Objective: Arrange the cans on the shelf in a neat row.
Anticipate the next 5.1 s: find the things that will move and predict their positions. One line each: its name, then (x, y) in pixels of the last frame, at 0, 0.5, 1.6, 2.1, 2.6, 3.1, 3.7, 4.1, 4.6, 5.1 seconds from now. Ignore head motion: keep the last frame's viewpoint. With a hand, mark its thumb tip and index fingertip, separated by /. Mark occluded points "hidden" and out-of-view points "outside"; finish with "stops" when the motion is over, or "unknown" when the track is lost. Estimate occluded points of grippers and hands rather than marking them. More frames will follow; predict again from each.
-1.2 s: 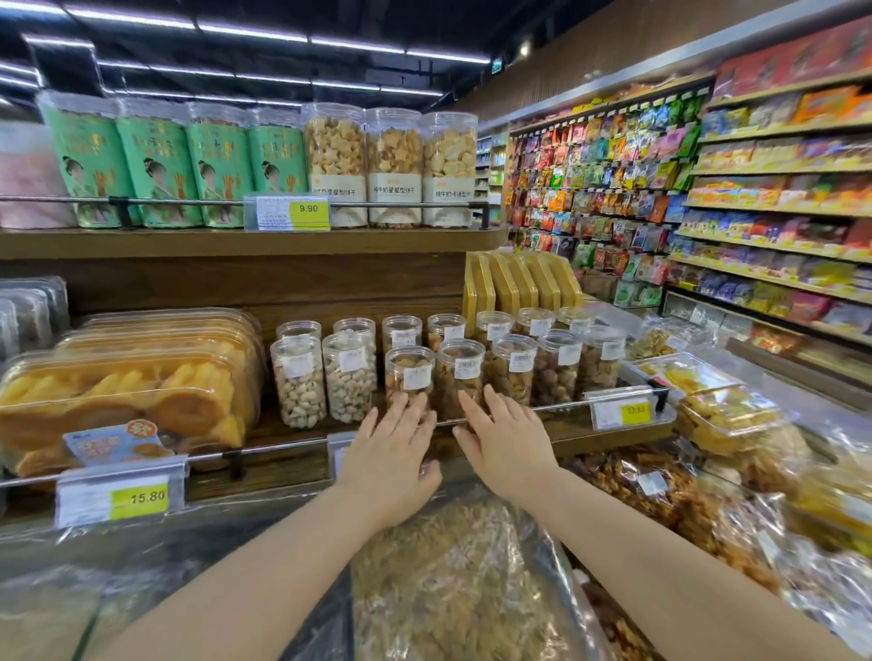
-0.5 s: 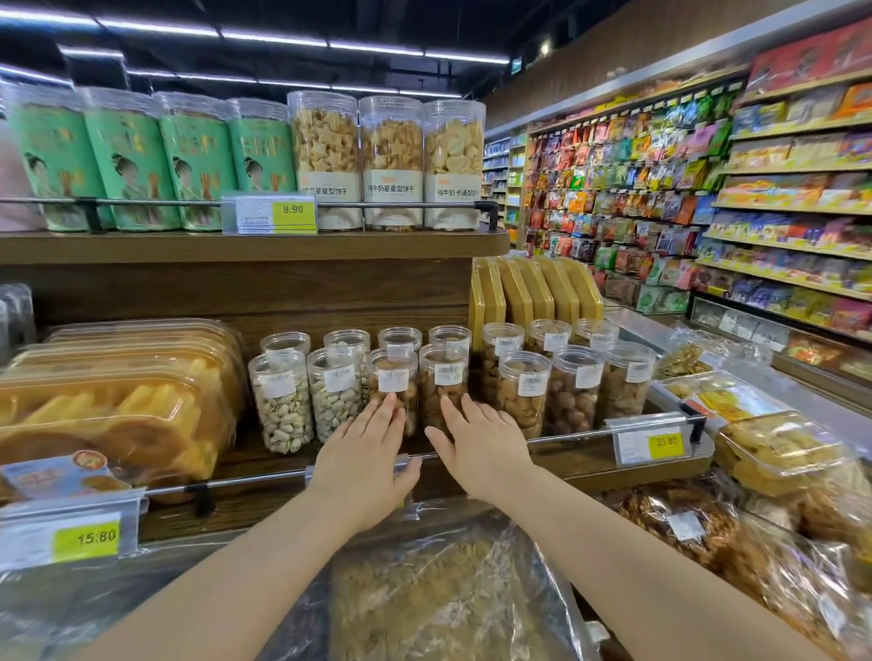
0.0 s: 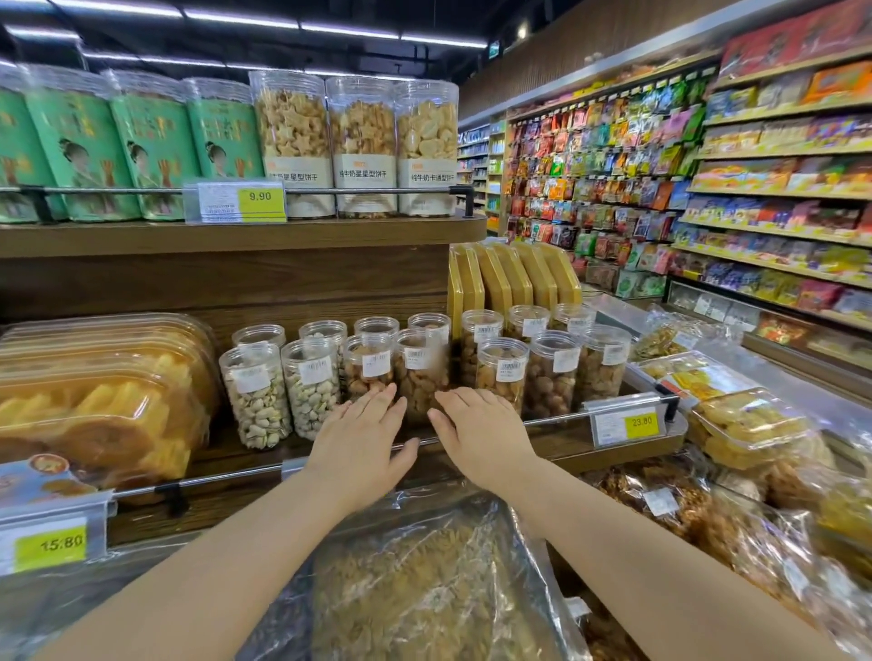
clear jar of light brown nuts: (501, 375) (501, 375) (473, 361) (470, 359) stops
clear jar of dark round nuts: (553, 373) (553, 373) (518, 362) (518, 361) (520, 354) stops
clear jar of tan nuts: (604, 363) (604, 363) (604, 363) (604, 363) (601, 366) (574, 364) (567, 355) (565, 348) stops
clear nut jar with white label: (574, 324) (574, 324) (574, 324) (574, 324) (574, 324) (574, 324) (573, 333) (563, 323) (550, 321) (547, 318)
left hand: (418, 431)/(407, 383) (541, 444)/(544, 394) (526, 424)/(498, 373) (532, 421)/(501, 372) (570, 408)/(558, 363) (544, 386)/(532, 340) (558, 392)/(563, 344) (615, 421)/(592, 357) stops
right hand: (432, 408)/(437, 391) (566, 403)/(579, 384) (536, 374)/(538, 346) (562, 372)/(555, 354) (622, 358)/(630, 340) (580, 360)/(589, 342) (634, 298)/(596, 318) (621, 295)/(572, 327) (605, 296)/(560, 326) (605, 292)/(558, 331)

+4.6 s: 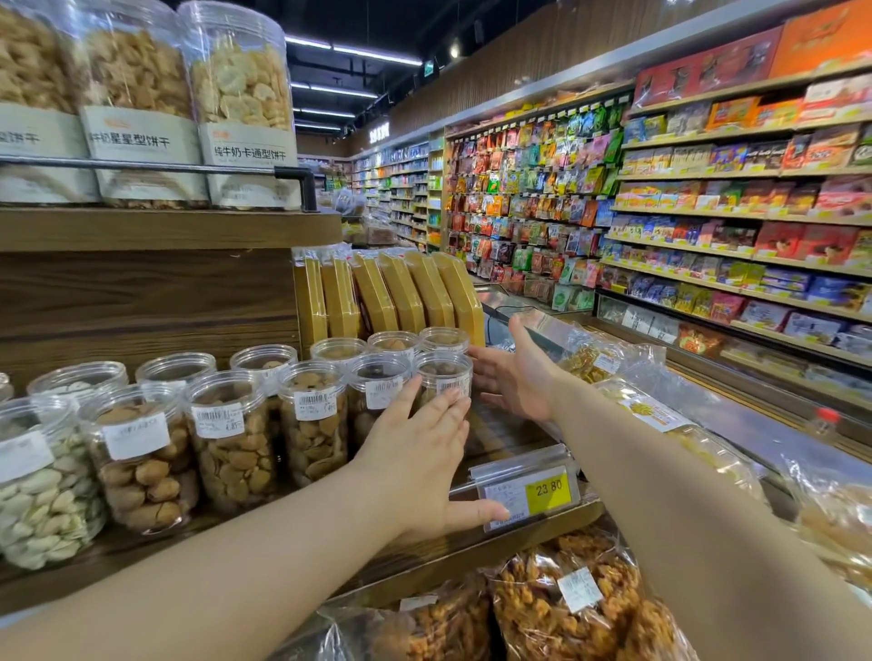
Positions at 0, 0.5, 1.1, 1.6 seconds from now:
left hand: (506, 506)/(476, 405) (498, 513)/(479, 411) (504, 502)/(483, 408) (394, 490)/(392, 392)
right hand: (506, 318)/(459, 355) (507, 313)/(456, 362) (500, 319)/(453, 363) (496, 334)/(462, 361)

